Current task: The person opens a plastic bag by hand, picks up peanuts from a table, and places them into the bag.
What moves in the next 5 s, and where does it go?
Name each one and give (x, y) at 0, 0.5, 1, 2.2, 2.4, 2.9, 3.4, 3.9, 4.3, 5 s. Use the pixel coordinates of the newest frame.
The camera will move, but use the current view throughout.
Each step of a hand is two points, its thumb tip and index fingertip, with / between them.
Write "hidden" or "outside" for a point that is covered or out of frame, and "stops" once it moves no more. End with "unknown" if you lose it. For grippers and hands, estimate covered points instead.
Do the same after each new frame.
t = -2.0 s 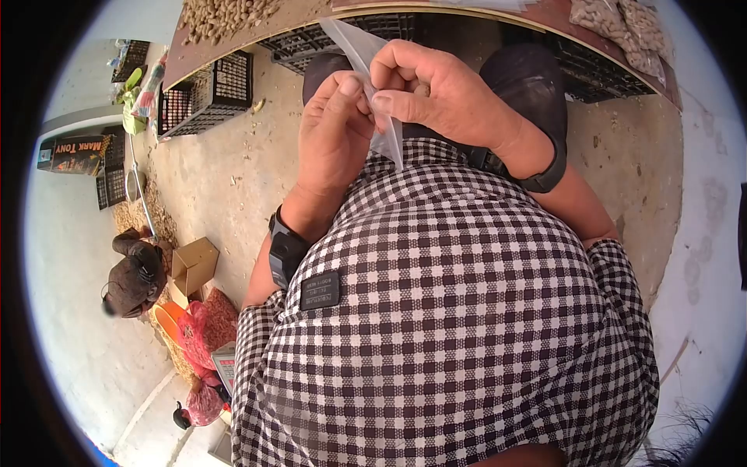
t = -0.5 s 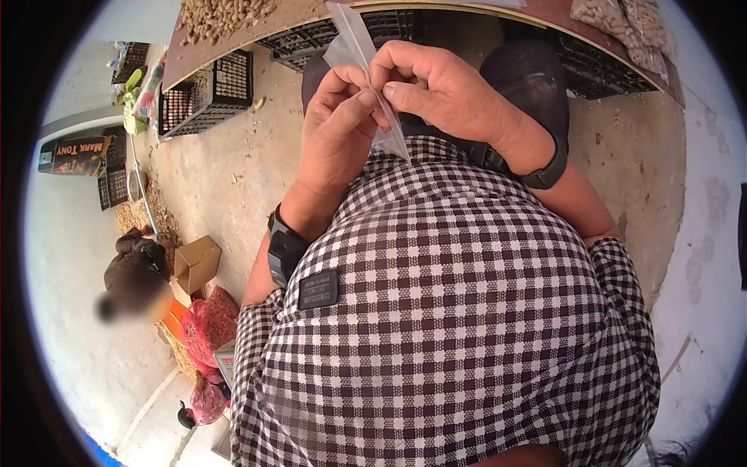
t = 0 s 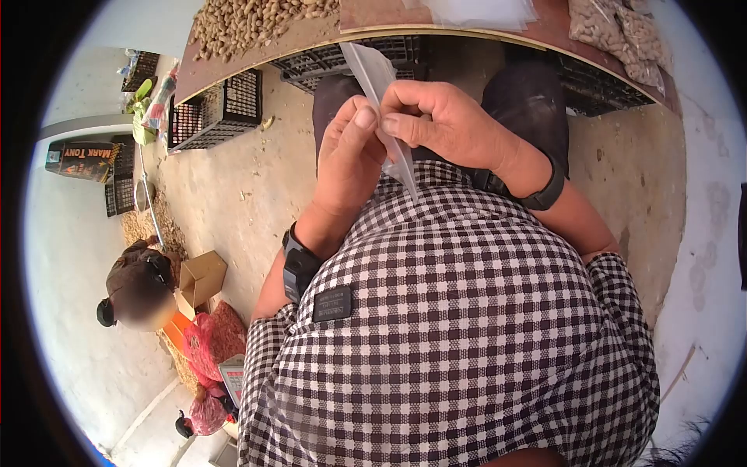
clear plastic zip bag: (383, 107) (386, 105) (387, 115) (383, 117) (384, 123) (378, 136) (377, 141) (397, 118) (408, 101) (412, 90)
left hand: (364, 105)/(382, 119) (361, 105)/(387, 118) (370, 110)/(396, 109) (367, 114)/(389, 119) (375, 123)/(391, 123) (347, 117)/(320, 79) (316, 113)/(323, 99) (362, 129)/(349, 85) (334, 113)/(319, 90) (311, 111)/(320, 93)
right hand: (385, 124)/(393, 131) (384, 122)/(388, 125) (391, 119)/(386, 115) (388, 140)/(381, 104) (398, 135)/(382, 104) (409, 140)/(389, 123) (414, 139)/(394, 133) (430, 120)/(418, 125) (464, 84)/(439, 86) (478, 72)/(461, 69)

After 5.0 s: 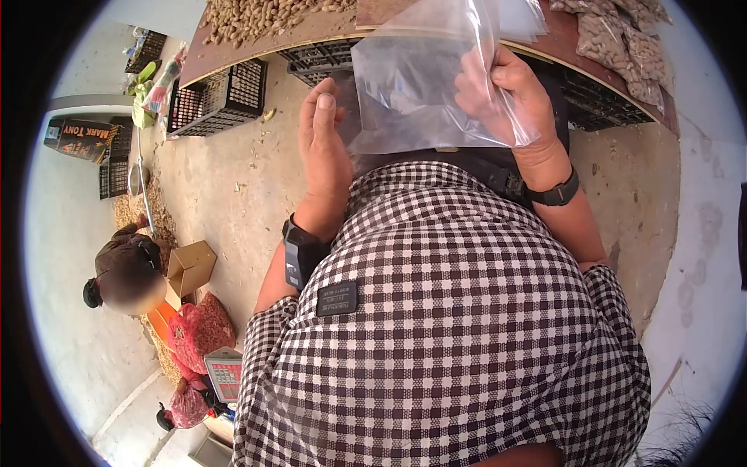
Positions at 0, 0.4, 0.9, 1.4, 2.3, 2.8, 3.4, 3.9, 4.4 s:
clear plastic zip bag: (432, 84) (437, 81) (427, 89) (429, 88) (431, 83) (446, 79) (391, 68) (387, 66) (400, 75)
left hand: (326, 97)/(334, 81) (382, 117)/(372, 92) (386, 126)/(391, 116) (402, 135)/(405, 122) (425, 146)/(435, 152) (441, 162)/(450, 154) (389, 108)/(426, 93) (363, 102)/(386, 89) (380, 104)/(400, 88)
right hand: (497, 74)/(481, 69) (501, 74)/(481, 65) (486, 81)/(476, 82) (483, 83)/(466, 86) (473, 74)/(450, 75) (468, 79)/(446, 80) (462, 85)/(445, 91) (466, 78)/(445, 82) (461, 75)/(443, 78)

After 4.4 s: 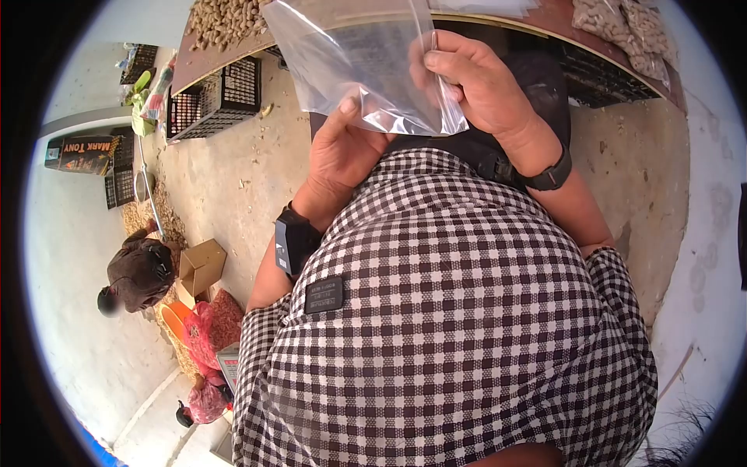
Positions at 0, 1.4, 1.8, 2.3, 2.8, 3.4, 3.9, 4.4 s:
clear plastic zip bag: (368, 64) (399, 65) (397, 69) (385, 72) (380, 78) (384, 78) (390, 78) (401, 79)
left hand: (350, 97)/(375, 77) (375, 93)/(393, 79) (377, 94)/(390, 73) (361, 91)/(379, 72) (356, 92)/(371, 74) (362, 90)/(379, 73) (368, 90)/(386, 76) (370, 90)/(388, 82)
right hand: (431, 57)/(412, 62) (448, 54)/(427, 58) (445, 55)/(426, 62) (434, 57)/(416, 66) (421, 71)/(409, 91) (425, 73)/(413, 92) (427, 80)/(423, 99) (434, 85)/(430, 97)

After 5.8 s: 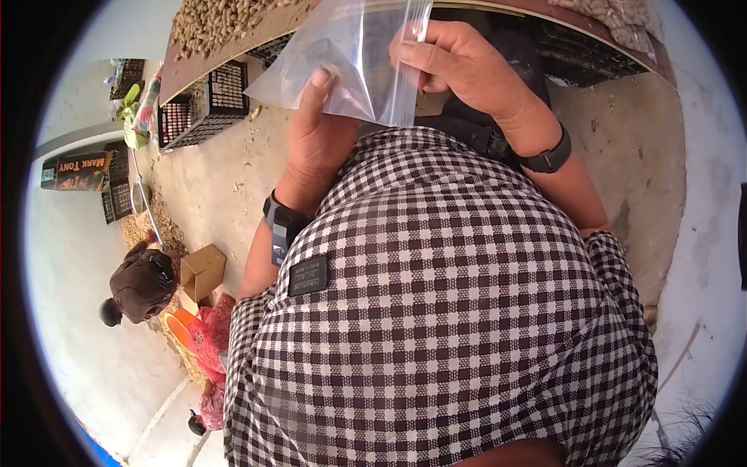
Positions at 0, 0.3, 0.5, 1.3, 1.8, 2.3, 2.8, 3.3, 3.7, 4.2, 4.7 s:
clear plastic zip bag: (350, 61) (345, 70) (354, 72) (347, 70) (390, 49) (372, 54) (360, 65) (342, 74) (333, 78) (329, 75) (328, 76)
left hand: (319, 68)/(349, 46) (334, 84)/(355, 84) (341, 81)/(359, 82) (299, 86)/(341, 94) (301, 147)/(360, 134) (375, 101)/(375, 78) (372, 89)/(364, 106) (352, 85)/(372, 95) (346, 85)/(365, 97) (348, 90)/(362, 98) (346, 90)/(357, 110)
right hand: (397, 49)/(388, 65) (394, 51)/(383, 68) (385, 82)/(376, 89) (373, 99)/(368, 105) (383, 74)/(381, 83) (366, 91)/(372, 104) (369, 127)/(372, 119) (360, 140)/(373, 133) (361, 134)/(371, 131) (362, 131)/(374, 130) (358, 138)/(376, 131)

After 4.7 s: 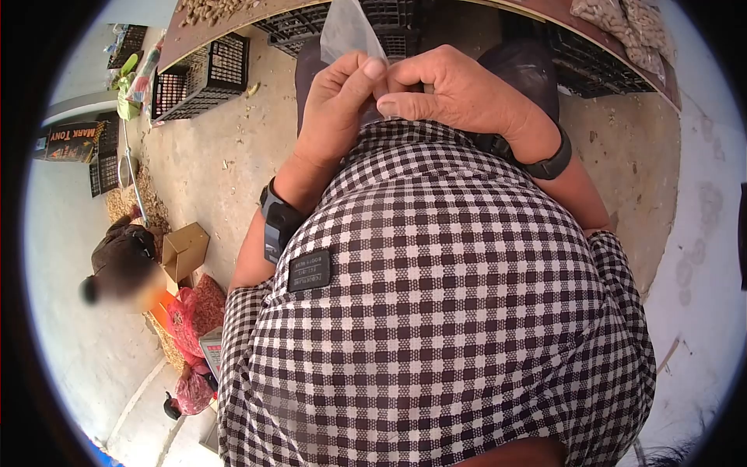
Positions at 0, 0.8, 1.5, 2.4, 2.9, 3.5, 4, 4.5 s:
clear plastic zip bag: (356, 44) (361, 44) (358, 48) (372, 51) (376, 47) (372, 52) (366, 50) (374, 49)
left hand: (374, 62)/(381, 84) (366, 55)/(377, 83) (379, 70)/(384, 90) (383, 73)/(386, 91) (385, 74)/(389, 92) (372, 73)/(381, 92) stops

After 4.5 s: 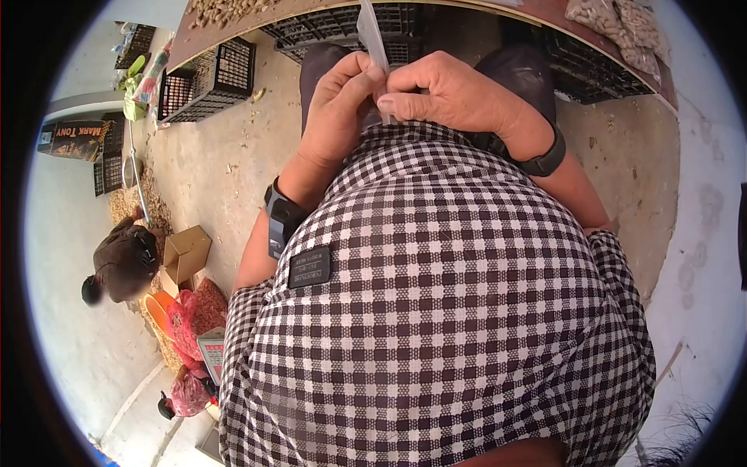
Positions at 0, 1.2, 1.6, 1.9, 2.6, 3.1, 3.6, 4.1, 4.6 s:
clear plastic zip bag: (375, 49) (372, 52) (393, 48) (394, 47) (368, 48) (360, 54) (358, 58) stops
peanuts in the shell: hidden hidden hidden hidden (429, 68) (417, 72) (413, 78) stops
left hand: (374, 69)/(378, 77) (363, 69)/(371, 77) (380, 63)/(385, 71) (373, 59)/(377, 69) (366, 62)/(374, 74) (357, 62)/(373, 79) (363, 74)/(372, 81) (356, 70)/(371, 80) (365, 78)/(374, 81)
right hand: (381, 109)/(390, 115) (375, 112)/(384, 114) (393, 93)/(402, 104) (419, 72)/(432, 82) (385, 76)/(397, 74) (374, 85)/(391, 87) (371, 91)/(386, 88) stops

